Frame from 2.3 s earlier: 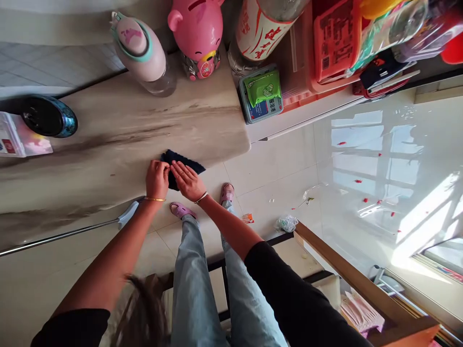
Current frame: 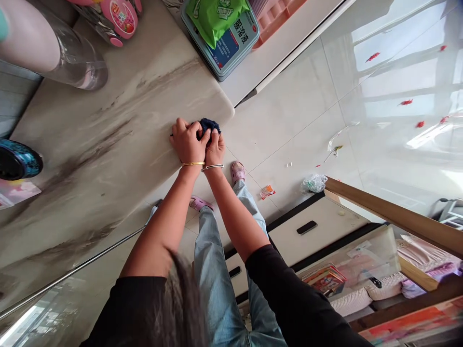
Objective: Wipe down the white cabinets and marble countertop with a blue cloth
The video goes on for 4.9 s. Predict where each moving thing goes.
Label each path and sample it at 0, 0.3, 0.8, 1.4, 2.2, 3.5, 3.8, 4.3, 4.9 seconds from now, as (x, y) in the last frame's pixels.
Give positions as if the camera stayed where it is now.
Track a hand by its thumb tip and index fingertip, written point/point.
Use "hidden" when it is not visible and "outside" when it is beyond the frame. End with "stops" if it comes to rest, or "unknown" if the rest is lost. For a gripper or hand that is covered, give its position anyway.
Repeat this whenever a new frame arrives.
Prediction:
dark blue cloth: (208, 129) (191, 146) (195, 141) (196, 142) (196, 140) (195, 143) (198, 137) stops
left hand: (204, 134)/(198, 141) (191, 153)/(186, 150) (200, 140)/(199, 139) (199, 141)/(199, 141) (200, 140)/(201, 140) (199, 142)/(197, 143) (202, 137)/(202, 138) stops
right hand: (212, 131)/(209, 142) (200, 144)/(201, 155) (211, 133)/(210, 146) (209, 134)/(209, 146) (210, 133)/(212, 147) (208, 139)/(209, 148) (212, 132)/(214, 143) (211, 135)/(212, 147) (213, 131)/(214, 143)

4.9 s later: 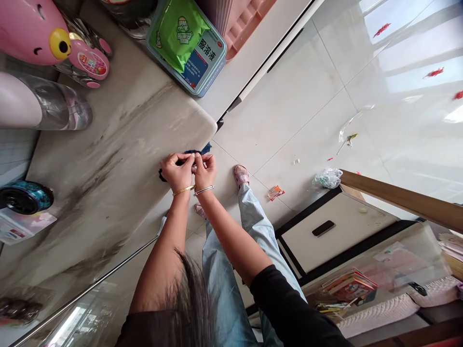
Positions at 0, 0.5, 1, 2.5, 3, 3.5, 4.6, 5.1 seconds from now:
dark blue cloth: (187, 157) (186, 152) (194, 128) (131, 199) (123, 226) (149, 185) (174, 160) (123, 176)
left hand: (190, 153)/(190, 155) (190, 151)/(190, 153) (207, 133)/(207, 110) (121, 211)/(113, 196) (115, 235)/(104, 227) (150, 197)/(141, 181) (180, 172)/(169, 158) (111, 181)/(91, 164)
right hand: (197, 147)/(201, 158) (198, 147)/(202, 157) (206, 133)/(205, 119) (126, 215)/(113, 205) (120, 239)/(111, 233) (159, 199)/(150, 188) (187, 173)/(178, 165) (115, 179)/(99, 167)

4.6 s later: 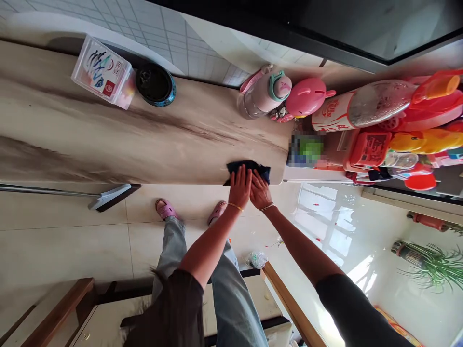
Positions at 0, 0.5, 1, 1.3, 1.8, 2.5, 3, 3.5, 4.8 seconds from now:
dark blue cloth: (248, 173) (223, 149) (212, 153) (215, 135) (197, 123) (187, 130) (184, 115) (150, 118) (203, 139)
round black and teal ashtray: (156, 85) (156, 85) (156, 85) (164, 86) (123, 113) (95, 139) (99, 140) (92, 141) (68, 149)
left hand: (248, 182)/(248, 168) (213, 142)/(217, 122) (171, 95)/(148, 65) (183, 103)/(150, 60) (135, 131)/(110, 92) (111, 150)/(74, 120) (113, 150)/(76, 119) (110, 152)/(74, 122) (91, 155)/(37, 127)
right hand: (246, 186)/(242, 175) (213, 143)/(213, 126) (190, 142)/(210, 122) (197, 108)/(218, 91) (170, 101)/(181, 78) (176, 123)/(174, 103) (155, 89)/(168, 72) (118, 112)/(111, 89) (183, 122)/(192, 102)

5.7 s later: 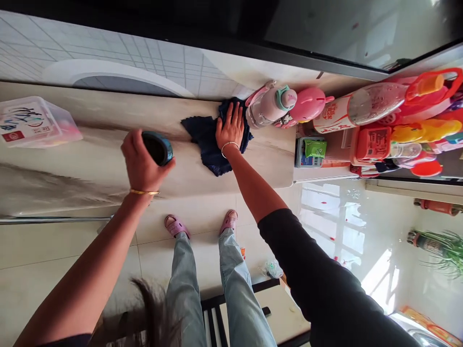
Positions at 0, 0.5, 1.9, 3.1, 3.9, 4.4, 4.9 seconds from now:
dark blue cloth: (219, 136) (257, 173) (209, 181) (87, 186) (181, 184) (80, 181) (175, 176)
round black and teal ashtray: (156, 149) (210, 114) (199, 114) stops
left hand: (172, 161)/(142, 129) (224, 119)/(203, 95) (190, 194)/(185, 179) (78, 199)/(50, 188) (199, 196)/(180, 177) (91, 189)/(46, 173) (129, 181)/(119, 160)
right hand: (219, 119)/(232, 104) (254, 171)/(257, 156) (202, 196)/(198, 179) (54, 205)/(38, 195) unknown

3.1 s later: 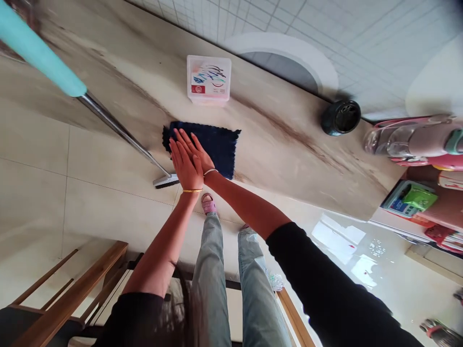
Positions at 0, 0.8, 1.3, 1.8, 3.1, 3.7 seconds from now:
dark blue cloth: (204, 147) (272, 176) (200, 140) (272, 167) (292, 165) (293, 166)
round black and teal ashtray: (341, 118) (341, 118) (341, 118) (341, 118) (341, 118) (331, 133)
clear plastic box with printed lid: (209, 79) (209, 79) (209, 79) (209, 79) (306, 99) (295, 97)
left hand: (195, 156)/(180, 137) (287, 195)/(276, 170) (205, 150)/(182, 123) (251, 159)/(251, 137) (313, 114)/(326, 79) (327, 150)/(352, 120)

